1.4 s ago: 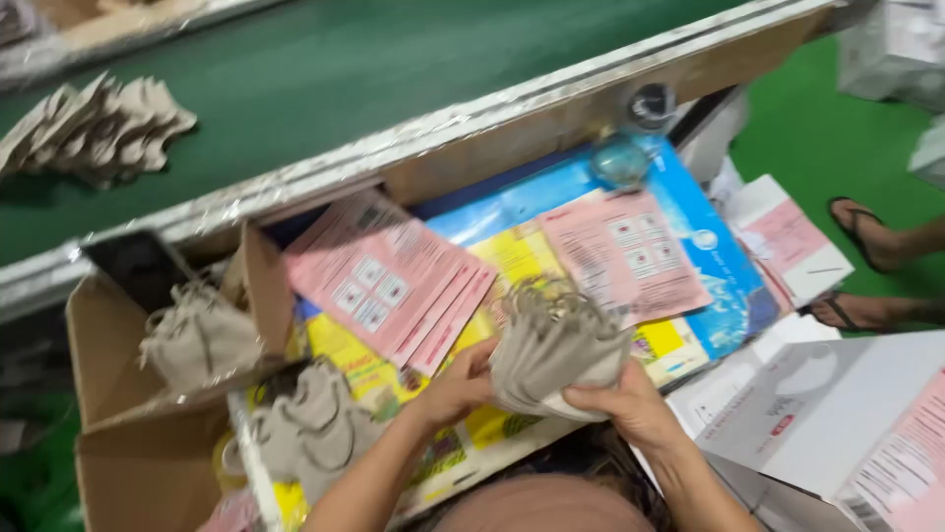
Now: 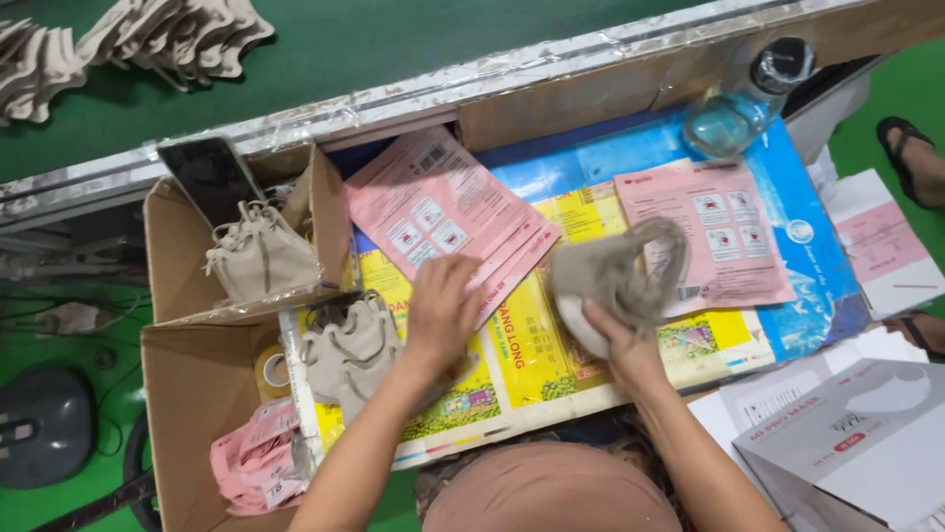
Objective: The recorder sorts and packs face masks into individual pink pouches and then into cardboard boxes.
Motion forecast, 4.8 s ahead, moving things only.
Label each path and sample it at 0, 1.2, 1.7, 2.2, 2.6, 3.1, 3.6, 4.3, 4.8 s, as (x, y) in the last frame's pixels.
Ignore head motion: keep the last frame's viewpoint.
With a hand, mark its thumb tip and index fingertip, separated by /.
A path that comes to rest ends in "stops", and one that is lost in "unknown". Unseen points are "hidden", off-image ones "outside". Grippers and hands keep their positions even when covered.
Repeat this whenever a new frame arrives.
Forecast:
bunch of grey face masks: (617, 281) (636, 292) hidden hidden hidden hidden hidden hidden hidden
pink mask pouch: (428, 210) (479, 275) (601, 373) (683, 464) (673, 476) (657, 399) (682, 255) (704, 242) (677, 223)
bunch of grey face masks: (185, 35) (185, 35) (185, 35) (185, 35) (185, 35) (185, 35) (185, 35) outside (562, 340)
left hand: (483, 289)/(476, 263) (552, 329)/(548, 316) (623, 442)/(620, 415) (642, 457)/(643, 436) (675, 467)/(666, 455) (625, 354)/(619, 346) (545, 171)/(471, 109) (478, 16)/outside (516, 401)/(531, 257)
right hand: (590, 306)/(600, 286) (585, 315)/(593, 293) (597, 386)/(607, 360) (692, 464)/(706, 399) (671, 462)/(672, 448) (721, 428)/(719, 410) (704, 294)/(731, 250) (704, 280)/(744, 244) (571, 361)/(601, 276)

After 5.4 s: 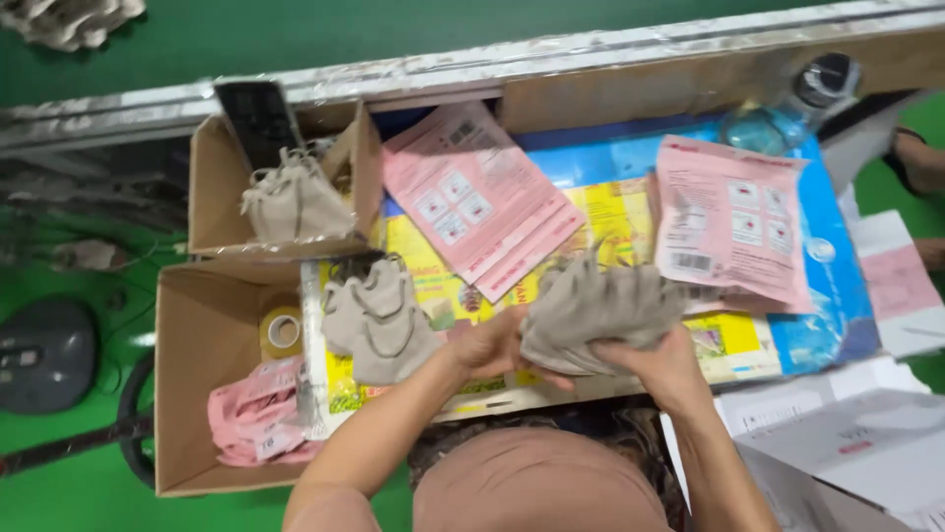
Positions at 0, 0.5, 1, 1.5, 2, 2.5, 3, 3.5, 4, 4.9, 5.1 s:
bunch of grey face masks: (600, 313) (587, 336) (753, 366) (616, 306) (588, 347) (574, 334) (579, 315) (565, 300) (591, 357) hidden hidden
pink mask pouch: (470, 192) (470, 192) (470, 192) (470, 192) (470, 192) (470, 192) (459, 185) (508, 224) (588, 319) (678, 419) (678, 441)
left hand: (493, 282)/(576, 302) (559, 331)/(562, 279) (533, 316)/(579, 308) (565, 349)/(569, 278) (572, 364)/(578, 325) (518, 293)/(524, 276) (492, 241)/(492, 243) (509, 259)/(501, 265) (575, 374)/(574, 350) (663, 429)/(662, 401) (661, 433)/(659, 420)
right hand: (606, 352)/(620, 304) (593, 338)/(607, 297) (611, 371)/(617, 298) (600, 356)/(620, 301) (593, 364)/(606, 318) (580, 345)/(579, 311) (573, 335)/(593, 295) (547, 311)/(545, 281) (566, 379)/(575, 351) (651, 419)/(661, 393) (669, 450)/(692, 416)

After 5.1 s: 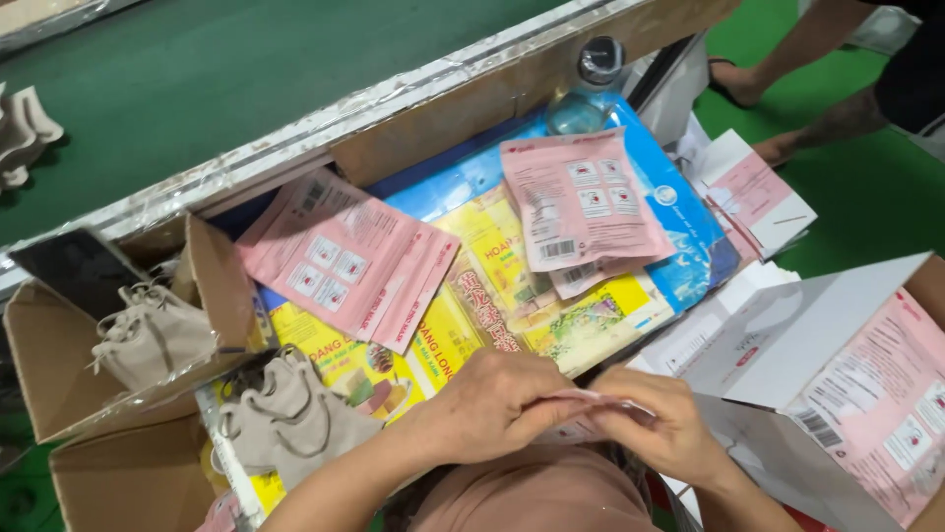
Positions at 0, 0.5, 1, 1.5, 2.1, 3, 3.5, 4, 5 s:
pink mask pouch: (583, 414) (571, 399) (590, 319) (559, 218) (570, 197) stops
white cardboard mask box: (827, 392) (827, 392) (827, 392) (827, 392) (827, 392) (845, 386) (822, 397) (808, 403) (788, 385)
left hand: (574, 411)/(571, 399) (556, 391)/(563, 376) (543, 258)/(552, 258) (555, 209)/(513, 174) (624, 238)/(600, 185) (863, 462)/(900, 457) (823, 408)/(852, 384) (812, 402)/(822, 376) (801, 434)/(833, 418)
right hand: (602, 419)/(608, 380) (604, 430)/(605, 426) (657, 360)/(670, 295) (586, 223)/(607, 183) (635, 413)/(647, 368) (789, 401)/(767, 341) (833, 410)/(808, 343) (904, 337)/(878, 340) (823, 384)/(853, 354)

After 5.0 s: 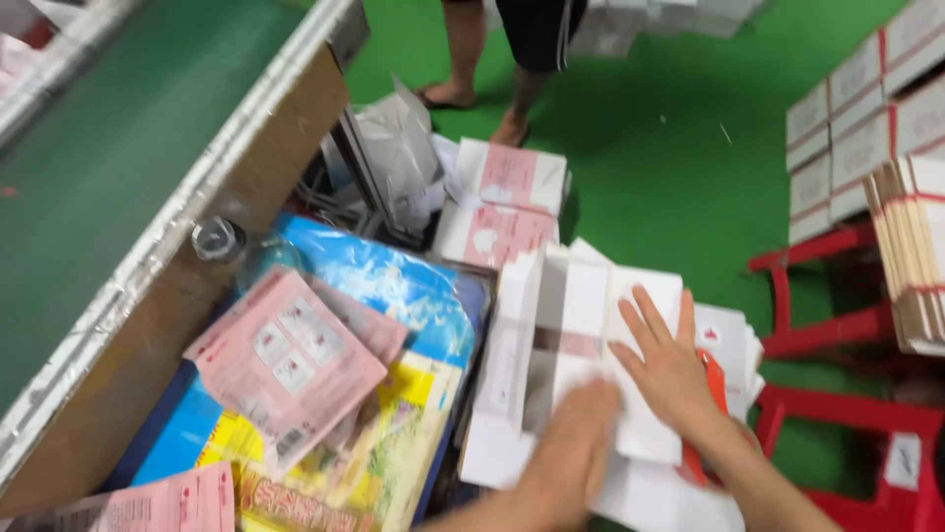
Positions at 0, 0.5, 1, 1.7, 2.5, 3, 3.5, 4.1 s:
white cardboard mask box: (598, 359) (596, 352) (616, 356) (627, 379) (628, 376) (628, 376) (632, 379) (650, 361)
orange tape dispenser: (712, 406) (712, 406) (723, 403) (686, 364) (695, 377) (718, 405) (712, 395) (756, 493)
left hand: (603, 433)/(614, 400) (636, 291)/(607, 254) (640, 282)/(595, 259) (590, 301)/(576, 300) (608, 283)/(605, 292) (549, 266)/(544, 270) (630, 308)/(577, 315) (617, 303)/(562, 310)
right hand: (616, 344)/(623, 297) (630, 343)/(647, 305) (674, 438)/(727, 404) (716, 398)/(719, 355) (730, 420)/(729, 366) (748, 426)/(753, 383) (738, 423)/(747, 382) (738, 510)/(750, 460)

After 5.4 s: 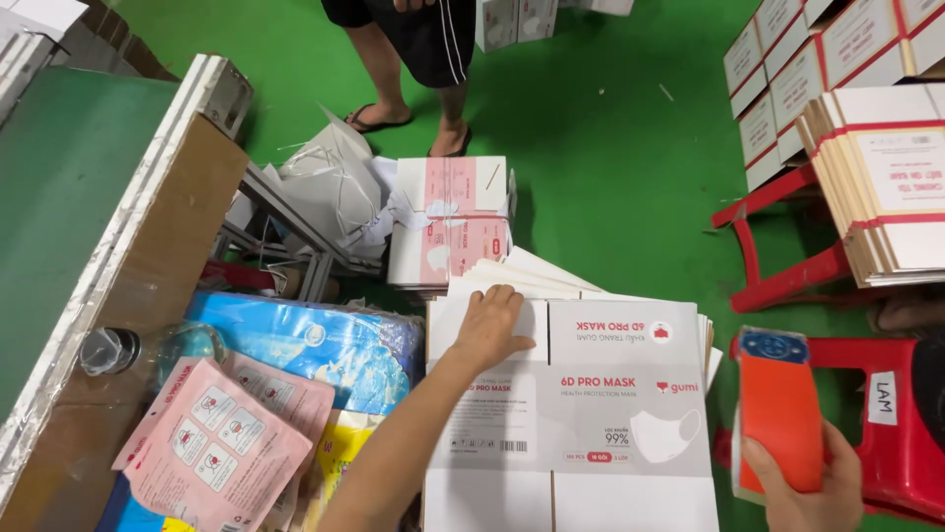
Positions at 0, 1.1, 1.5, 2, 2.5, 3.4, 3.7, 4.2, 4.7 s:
orange tape dispenser: (778, 411) (624, 400) (624, 400) (624, 400) (624, 400) (624, 400) (624, 400) (692, 414) (786, 424)
white cardboard mask box: (569, 406) (574, 424) (573, 395) (586, 393) (583, 374) (521, 423) (507, 450) (549, 381) (569, 376)
left hand: (530, 348)/(517, 304) (483, 525)/(511, 480) (416, 373)/(364, 239) outside/(543, 424) outside/(611, 469) (496, 463)/(487, 401) (464, 326)/(454, 279) (518, 277)/(481, 292) (515, 277)/(492, 305)
right hand: (751, 442)/(804, 421) (608, 401)/(700, 287) (726, 427)/(712, 356) (708, 417)/(691, 349) (719, 395)/(698, 322) (535, 475)/(521, 413) (535, 472)/(523, 435) (635, 439)/(643, 410) (791, 485)/(770, 453)

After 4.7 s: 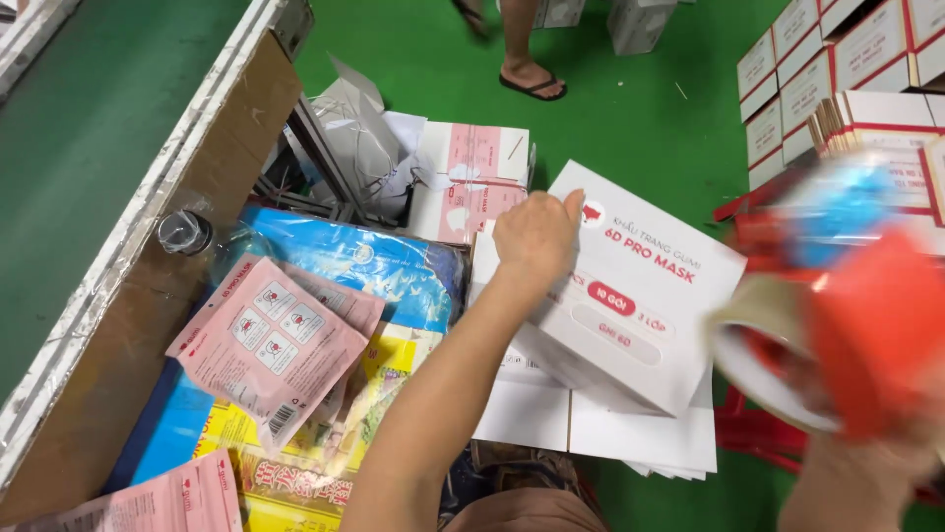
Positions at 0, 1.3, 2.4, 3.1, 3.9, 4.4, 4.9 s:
orange tape dispenser: (834, 303) (681, 300) (857, 448) (690, 280) hidden hidden hidden
white cardboard mask box: (620, 288) (599, 303) (619, 283) (569, 265) (530, 276) (449, 285) hidden
left hand: (580, 194)/(550, 224) (510, 172)/(510, 192) (578, 198)/(537, 230) (506, 232)/(487, 247) (423, 285)/(421, 259) outside outside
right hand: (836, 350)/(814, 334) (739, 336)/(739, 274) (867, 442)/(858, 384) (667, 331)/(714, 291) unknown

